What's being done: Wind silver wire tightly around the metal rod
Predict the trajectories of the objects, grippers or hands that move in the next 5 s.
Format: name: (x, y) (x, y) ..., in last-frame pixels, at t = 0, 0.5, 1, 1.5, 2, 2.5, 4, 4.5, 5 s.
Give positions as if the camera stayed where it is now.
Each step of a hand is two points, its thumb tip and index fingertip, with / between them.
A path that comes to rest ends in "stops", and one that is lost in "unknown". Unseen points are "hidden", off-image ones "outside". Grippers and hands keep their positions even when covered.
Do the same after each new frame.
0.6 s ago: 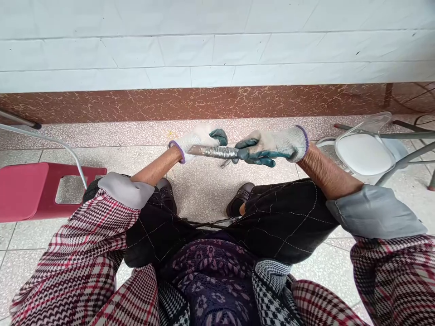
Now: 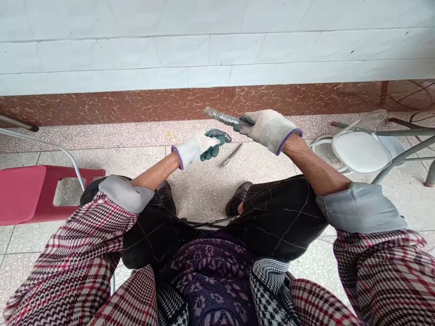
metal rod wound with silver wire: (230, 120) (229, 138) (227, 153) (226, 133) (228, 133) (230, 133) (227, 134) (227, 151) (229, 153)
left hand: (221, 142)/(231, 142) (221, 144)/(222, 146) (212, 154)/(219, 152) (225, 144)/(231, 142) (213, 148)/(213, 149) (221, 153)/(229, 152) (223, 153)/(227, 152) (214, 150)/(215, 150) (219, 149)/(219, 149)

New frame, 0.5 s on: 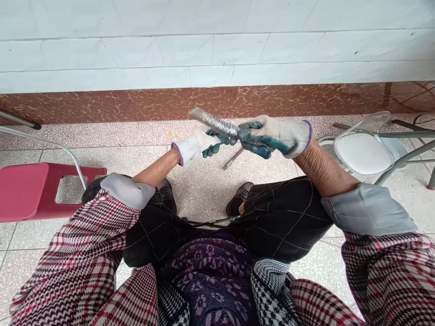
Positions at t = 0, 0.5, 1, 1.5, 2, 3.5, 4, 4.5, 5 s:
metal rod wound with silver wire: (231, 137) (229, 153) (228, 133) (230, 133) (233, 133) (229, 134) (230, 151) (232, 153) (228, 119)
left hand: (223, 143)/(224, 145) (214, 153)/(221, 151) (227, 144)/(234, 142) (215, 148)/(215, 148) (223, 152)/(231, 152) (225, 153)/(229, 152) (216, 150)/(217, 150) (221, 149)/(222, 148) (223, 137)/(225, 137)

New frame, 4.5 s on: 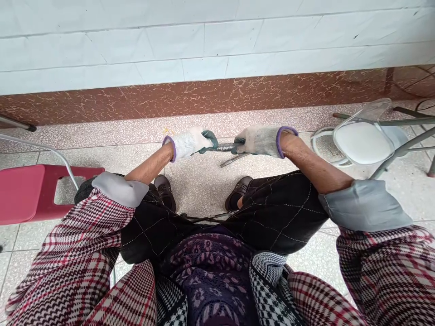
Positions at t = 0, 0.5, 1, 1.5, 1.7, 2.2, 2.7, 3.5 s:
metal rod wound with silver wire: (227, 148) (221, 113) (217, 112) (238, 79) (233, 79) (285, 53) (235, 96) (216, 97)
left hand: (216, 144)/(217, 143) (217, 132)/(219, 131) (215, 127)/(218, 116) (218, 120)/(221, 121) (217, 131)/(224, 131) (216, 149)/(218, 149) (209, 124)/(216, 106) (226, 132)/(226, 135)
right hand: (226, 151)/(231, 153) (220, 122)/(231, 128) (220, 120)/(223, 124) (228, 98)/(225, 89) (224, 100)/(217, 96) (272, 59)/(272, 64) (223, 113)/(233, 110) (207, 107)/(215, 107)

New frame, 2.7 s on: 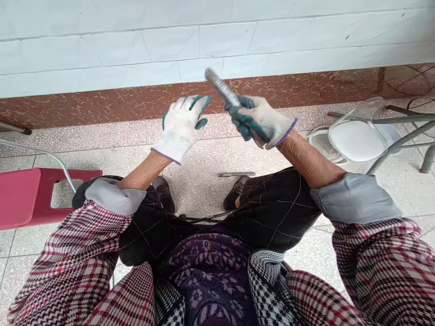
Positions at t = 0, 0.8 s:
metal rod wound with silver wire: (231, 98) (212, 98)
left hand: (206, 126)/(213, 108) (223, 133)/(223, 136)
right hand: (220, 114)/(230, 111) (204, 108)/(211, 108)

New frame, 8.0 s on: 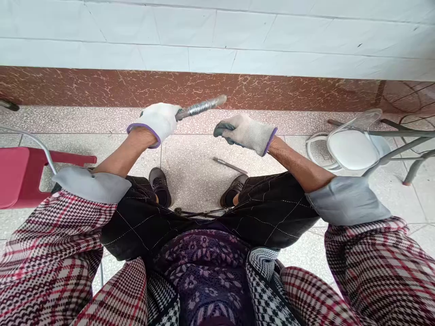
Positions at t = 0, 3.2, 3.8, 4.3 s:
metal rod wound with silver wire: (192, 110) hidden (195, 124) (210, 107)
right hand: (220, 133)/(215, 138) (233, 121)/(230, 126) (222, 133)/(221, 139) (231, 122)/(226, 125)

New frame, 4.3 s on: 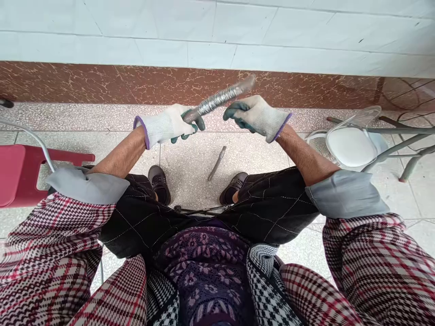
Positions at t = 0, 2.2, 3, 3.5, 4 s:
metal rod wound with silver wire: (209, 104) (212, 123) (206, 118) (197, 120) (190, 122)
left hand: (191, 129)/(196, 126) (209, 135)/(211, 132) (207, 131)/(205, 125) unknown
right hand: (231, 119)/(226, 122) (222, 125)/(224, 130) (224, 125)/(219, 128) (224, 120)/(221, 126) (219, 133)/(213, 138)

